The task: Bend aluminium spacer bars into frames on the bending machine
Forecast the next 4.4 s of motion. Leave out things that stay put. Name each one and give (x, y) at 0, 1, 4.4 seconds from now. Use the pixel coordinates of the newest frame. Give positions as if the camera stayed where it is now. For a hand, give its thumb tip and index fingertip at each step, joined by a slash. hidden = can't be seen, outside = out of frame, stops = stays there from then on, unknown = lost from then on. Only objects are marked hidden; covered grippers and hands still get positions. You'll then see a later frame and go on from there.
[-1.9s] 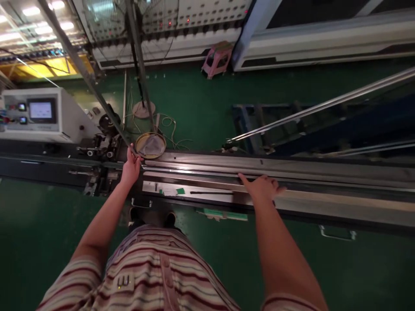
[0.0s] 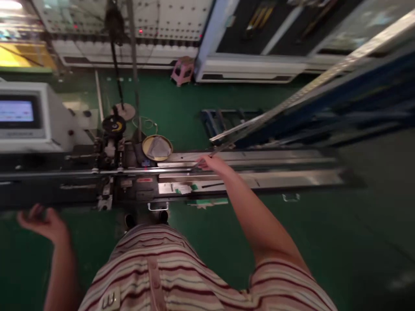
aluminium spacer bar frame: (139, 171) (5, 206) (108, 169)
left hand: (59, 206)/(34, 202) outside (32, 191)/outside
right hand: (200, 157)/(196, 162) (37, 191)/(39, 194) (151, 159)/(149, 162)

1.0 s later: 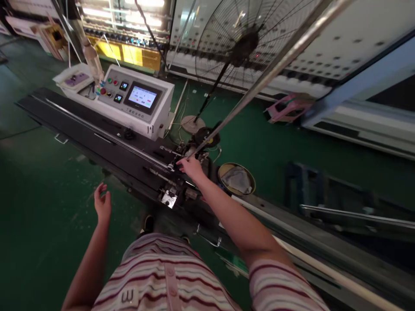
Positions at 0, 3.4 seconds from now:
aluminium spacer bar frame: (152, 159) (246, 177)
left hand: (109, 191)/(103, 183) (188, 161)/(175, 149)
right hand: (181, 161)/(176, 163) (317, 197)/(305, 198)

